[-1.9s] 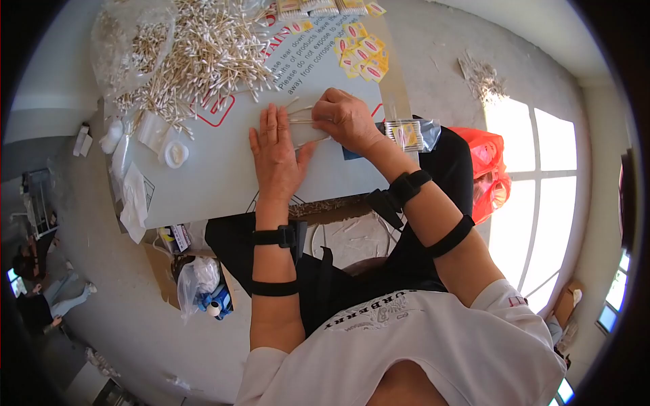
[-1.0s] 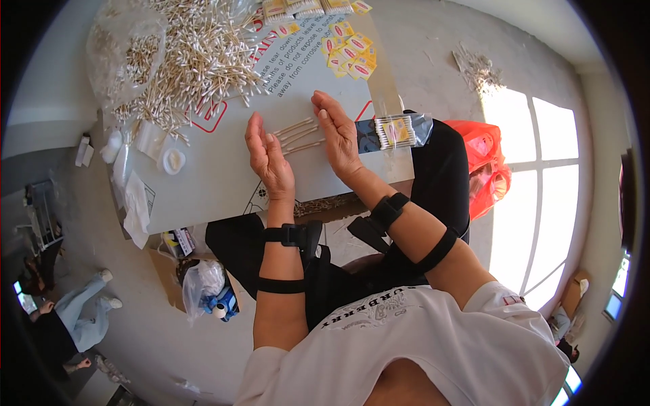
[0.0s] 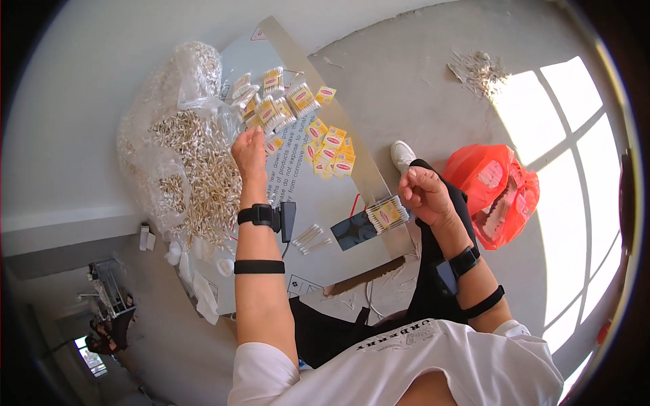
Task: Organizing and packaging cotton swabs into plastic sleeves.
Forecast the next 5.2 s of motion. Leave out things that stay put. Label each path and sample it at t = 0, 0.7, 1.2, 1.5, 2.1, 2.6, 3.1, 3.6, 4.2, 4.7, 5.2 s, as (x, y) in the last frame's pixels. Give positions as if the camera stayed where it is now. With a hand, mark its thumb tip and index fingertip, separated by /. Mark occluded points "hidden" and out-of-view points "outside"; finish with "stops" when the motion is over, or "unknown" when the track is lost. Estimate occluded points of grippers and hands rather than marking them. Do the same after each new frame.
cotton swab packet with yellow label: (254, 120) (366, 100) (383, 89) (381, 84) (361, 54) (414, 28) (461, 24) (581, 209) (558, 290) (615, 259) hidden
cotton swab packet with yellow label: (302, 98) (302, 98) (299, 101) (296, 103) (358, 120) (363, 102) (370, 95) (397, 119) (396, 128) (412, 80) (398, 65)
left hand: (263, 128)/(258, 131) (352, 127)/(349, 124) (304, 106)/(287, 108) (300, 108)/(288, 109) (349, 110)/(339, 106) (367, 111)/(354, 98) (370, 107)/(359, 92) (402, 126)/(382, 109) (347, 111)/(384, 118) (415, 94)/(405, 87) (403, 78)/(394, 79)
right hand: (412, 169)/(406, 184) (359, 121)/(353, 123) (375, 112)/(369, 115) (372, 114)/(364, 111) (368, 109)/(355, 108) (394, 97)/(386, 85) (402, 104)/(417, 108) (444, 131)/(449, 126) (456, 133)/(437, 117) (461, 110)/(449, 89) (469, 91)/(458, 74)

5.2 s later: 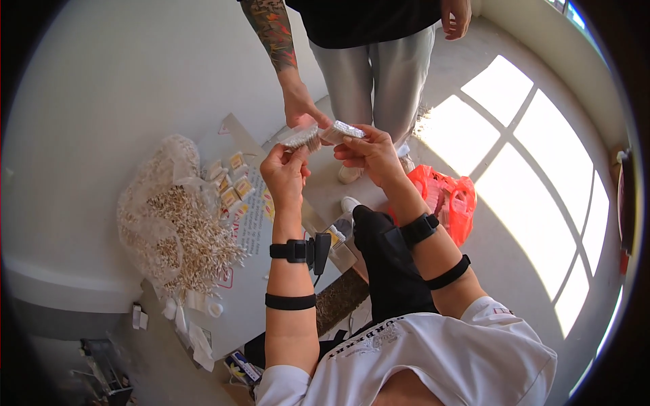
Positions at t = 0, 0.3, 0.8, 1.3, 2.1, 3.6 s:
cotton swab packet with yellow label: (342, 133) (341, 111) hidden hidden hidden hidden
cotton swab packet with yellow label: (301, 138) (295, 138) (305, 147) (279, 108) (235, 108) (248, 142)
left hand: (304, 145)/(301, 146) (301, 148)/(297, 148) (306, 157)/(301, 151) (289, 101)/(279, 106) (250, 100)/(240, 99) (251, 132)/(244, 128)
right hand: (346, 137)/(341, 130) (342, 122)/(337, 114) (321, 163)/(314, 151) (339, 130)/(336, 127) (346, 162)/(342, 158) (349, 216)/(349, 210)

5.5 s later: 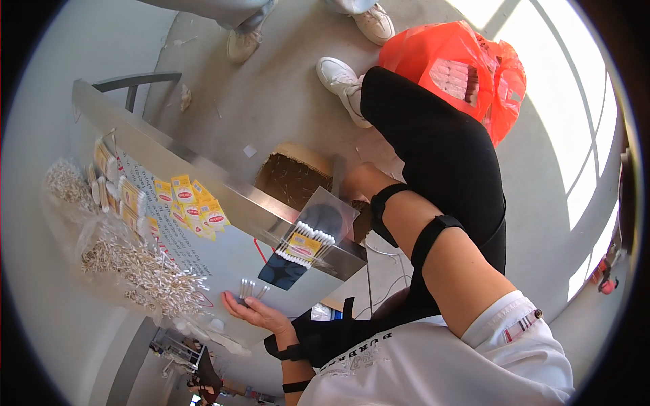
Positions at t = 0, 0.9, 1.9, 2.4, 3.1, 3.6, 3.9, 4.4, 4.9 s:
yellow paper label: (250, 151) (250, 151) (250, 151) (250, 151) (252, 156) (253, 139) (254, 122) (259, 70) (274, 330)
left hand: (244, 299)/(226, 292) (239, 296)/(224, 285) (242, 309)/(241, 308) (331, 305)/(294, 282) (320, 303)/(299, 288) (323, 295)/(295, 282) (323, 301)/(293, 283) (309, 274)/(277, 260) (275, 315)/(274, 310)
right hand: (348, 191)/(352, 190) (403, 178)/(399, 172) (378, 159)/(378, 156) (255, 143)/(253, 145) (254, 151)/(252, 149) (253, 150)/(249, 150) (256, 155)/(254, 154) (269, 68)/(273, 67) (293, 323)/(277, 332)

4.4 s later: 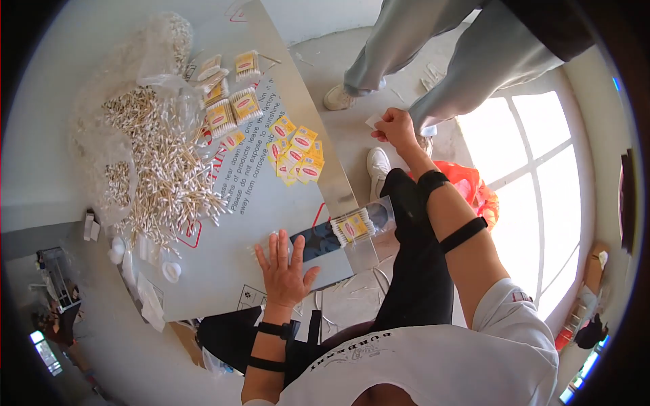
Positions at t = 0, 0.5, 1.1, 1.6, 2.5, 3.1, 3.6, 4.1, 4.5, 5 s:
yellow paper label: (374, 122) (289, 289) hidden hidden (296, 202) (295, 207) (293, 210) (294, 209) (296, 214) (257, 197)
left hand: (317, 264)/(301, 238) (293, 270)/(288, 269) (317, 255)/(317, 259) (289, 239)/(294, 243) (306, 245)/(280, 224) (306, 247)/(276, 226) stops
right hand: (375, 125)/(378, 126) (304, 285)/(294, 282) (316, 239)/(320, 234) (297, 247)/(294, 244) (298, 198)/(305, 204) (298, 204)/(303, 203) (295, 206)/(300, 208) (295, 205)/(301, 207) (297, 208)/(303, 212) (263, 195)/(272, 201)

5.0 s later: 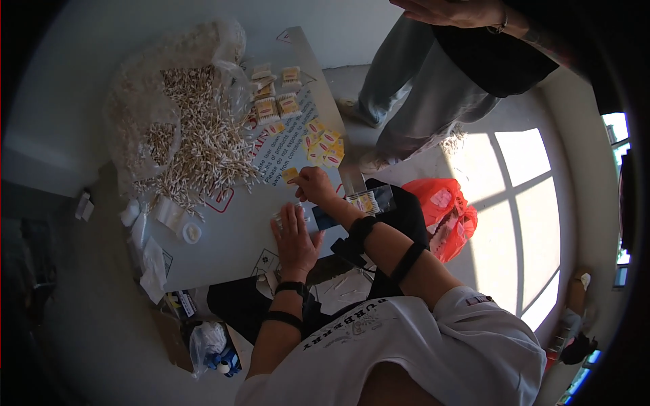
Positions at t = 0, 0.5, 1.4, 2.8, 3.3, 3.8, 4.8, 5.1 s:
cotton swab packet with yellow label: (288, 106) (286, 108) (338, 100) (403, 103) (413, 108) (412, 109) (403, 94) (388, 60)
left hand: (320, 232)/(298, 208) (323, 239)/(299, 214) (265, 155)/(251, 147) (387, 113)/(388, 88) (395, 115)/(404, 94) (394, 117)/(402, 96) (379, 105)/(398, 78) (370, 74)/(389, 48)
right hand: (290, 180)/(296, 186) (285, 111)/(303, 104) (333, 118)/(335, 106) (400, 111)/(403, 93) (404, 118)/(410, 100) (398, 121)/(407, 107) (392, 109)/(409, 96) (387, 80)/(404, 60)

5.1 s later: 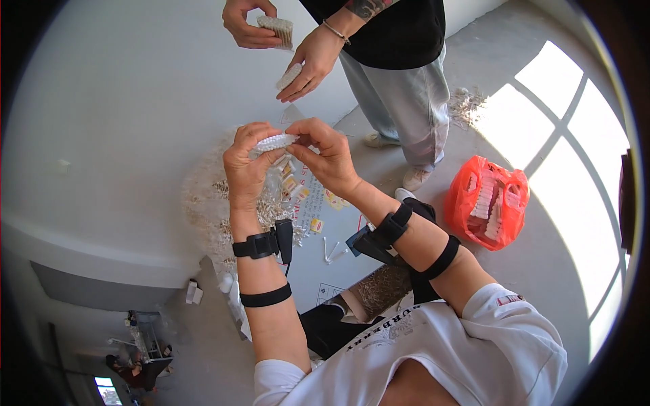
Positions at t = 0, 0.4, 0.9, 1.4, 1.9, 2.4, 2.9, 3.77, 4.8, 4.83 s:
cotton swab packet with yellow label: (275, 143) (239, 136) (219, 138) (209, 146) (211, 146) (209, 143) (201, 131) (204, 127) stops
left hand: (283, 151)/(277, 133) (248, 139)/(238, 126) (223, 138)/(212, 126) (202, 140)/(196, 138) (190, 147)/(198, 140) (197, 142)/(209, 127) (194, 132)/(205, 114) (193, 132)/(208, 112) stops
right hand: (291, 149)/(290, 132) (273, 155)/(265, 117) (242, 167)/(228, 134) (232, 146)/(238, 127) (229, 150)/(226, 133) (220, 151)/(214, 139) (210, 130)/(210, 134) (209, 131)/(213, 135) (208, 136)/(212, 123) (208, 136)/(213, 123)

